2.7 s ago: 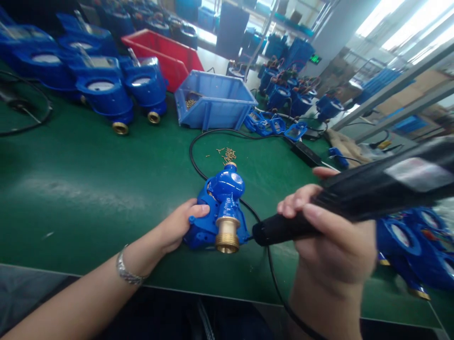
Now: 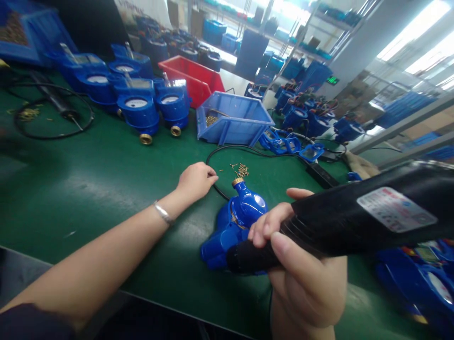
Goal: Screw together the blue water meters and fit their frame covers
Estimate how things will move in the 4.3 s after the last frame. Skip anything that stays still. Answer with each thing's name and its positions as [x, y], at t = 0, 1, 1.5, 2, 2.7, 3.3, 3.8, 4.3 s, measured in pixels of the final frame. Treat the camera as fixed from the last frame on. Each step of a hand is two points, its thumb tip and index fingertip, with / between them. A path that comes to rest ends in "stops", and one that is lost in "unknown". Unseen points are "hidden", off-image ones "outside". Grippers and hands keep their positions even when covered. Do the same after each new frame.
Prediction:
black electric screwdriver: [344, 219] [363, 241] [376, 256] hidden hidden [290, 177] [304, 180] [450, 236]
blue water meter: [236, 227] [236, 227] [236, 227] [236, 227] [239, 240] [229, 227] [233, 233] [241, 243]
small brass screw: hidden [234, 166] [231, 202] hidden hidden hidden hidden hidden
left hand: [218, 179]/[216, 181] [233, 166]/[227, 165] [226, 201]/[226, 203] [232, 220]/[228, 228] [236, 235]/[232, 223] [235, 237]/[227, 218] [235, 235]/[225, 218] [221, 234]/[215, 223]
right hand: [272, 230]/[293, 193] [328, 241]/[350, 187] unknown

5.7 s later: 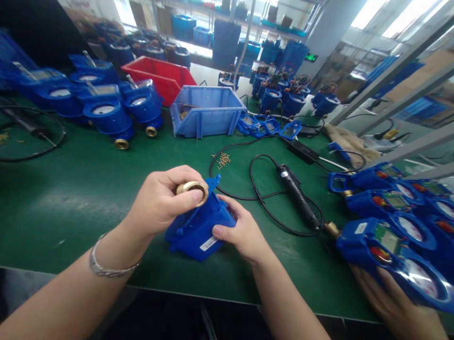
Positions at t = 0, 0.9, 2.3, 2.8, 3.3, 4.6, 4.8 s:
blue water meter: [201, 222] [211, 225] [220, 235] [237, 244] [232, 239] [222, 220] [223, 218]
left hand: [206, 193]/[208, 196] [201, 196]/[206, 202] [199, 251]/[197, 215] [188, 280]/[194, 282] [222, 248]/[242, 245] [209, 267]/[219, 223] [212, 265]/[226, 221]
right hand: [210, 231]/[214, 197] [227, 202]/[221, 196] [245, 220]/[236, 211] [261, 230]/[241, 214] [257, 214]/[239, 211] [230, 206]/[240, 179] [230, 201]/[238, 178]

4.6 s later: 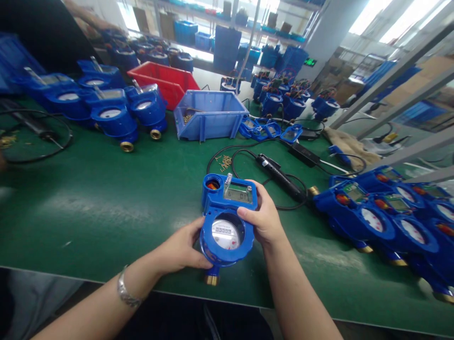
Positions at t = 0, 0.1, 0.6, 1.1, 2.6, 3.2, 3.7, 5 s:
blue water meter: [227, 222] [228, 220] [222, 229] [224, 228] [227, 229] [228, 230] [229, 228] [267, 226]
left hand: [215, 268]/[223, 224] [218, 266]/[230, 223] [223, 281]/[231, 231] [220, 278]/[236, 236] [198, 221]/[196, 204] [228, 206]/[218, 192] unknown
right hand: [235, 209]/[245, 182] [235, 204]/[242, 180] [231, 278]/[239, 227] [208, 272]/[234, 228] [248, 246]/[254, 218] [241, 188]/[232, 190] [243, 183]/[229, 189] [268, 251]/[290, 202]

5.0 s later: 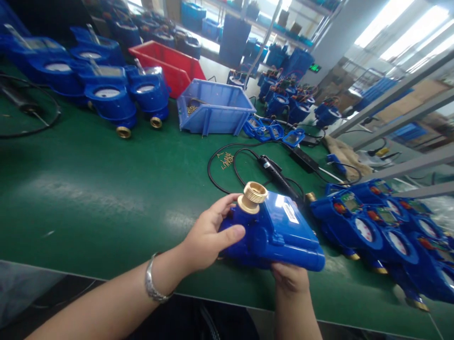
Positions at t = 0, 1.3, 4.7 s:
blue water meter: [270, 231] [250, 243] hidden
blue water meter: [350, 223] [350, 223] [359, 256]
left hand: [251, 233]/[247, 197] [261, 239]/[240, 204] [183, 189]/[174, 171]
right hand: [272, 258]/[294, 208] [273, 228]/[250, 217] [389, 263]/[388, 257]

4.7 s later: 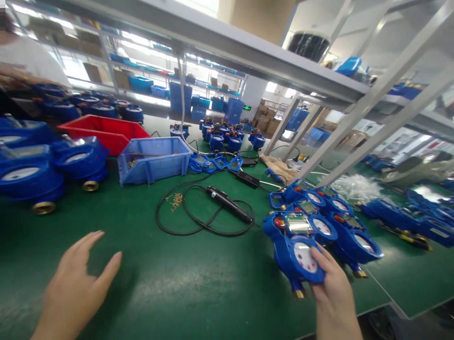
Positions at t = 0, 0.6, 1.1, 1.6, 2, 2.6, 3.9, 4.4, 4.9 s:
blue water meter: [297, 247] [172, 270] [166, 269] [169, 264] [167, 275] [172, 293] stops
blue frame cover with clear window: hidden [231, 162] [231, 162] [220, 163] [204, 186] [182, 239] [219, 262] [176, 319] [151, 320]
left hand: [115, 249]/[103, 233] [165, 251]/[163, 222] [134, 237]/[160, 231] [132, 232]/[161, 230] [134, 227]/[152, 220] [185, 251]/[173, 196] outside/[199, 235] [143, 334]/[178, 285] [158, 312]/[172, 287]
right hand: [305, 245]/[309, 239] [178, 265]/[194, 250] [214, 168]/[217, 166] [215, 166]/[218, 165] [212, 202]/[209, 203] [199, 272]/[191, 270] [243, 295]/[233, 304] [213, 336]/outside outside/[167, 297]

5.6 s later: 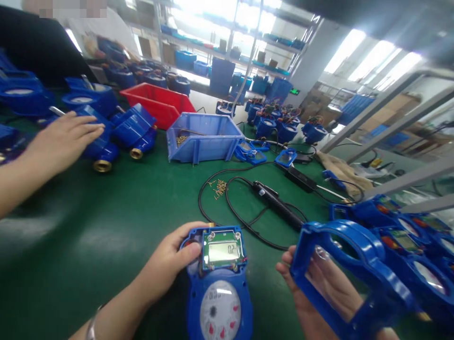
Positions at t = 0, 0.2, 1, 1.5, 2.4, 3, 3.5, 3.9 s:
blue water meter: [220, 281] [220, 275] [222, 289] [221, 294] stops
blue frame cover with clear window: [351, 274] [331, 252] [224, 250] [218, 253] [213, 255] stops
left hand: [203, 237]/[210, 226] [202, 245]/[211, 230] [190, 282]/[216, 228] [178, 292]/[214, 231] [190, 290]/[209, 231] [200, 283]/[209, 232] [212, 276]/[208, 236] [212, 276]/[208, 236]
right hand: [381, 326]/[318, 257] [344, 276]/[295, 234] [230, 277]/[226, 231] [225, 278]/[216, 234] [222, 278]/[210, 242] [220, 278]/[208, 244] [239, 222]/[230, 213] [229, 219]/[217, 230]

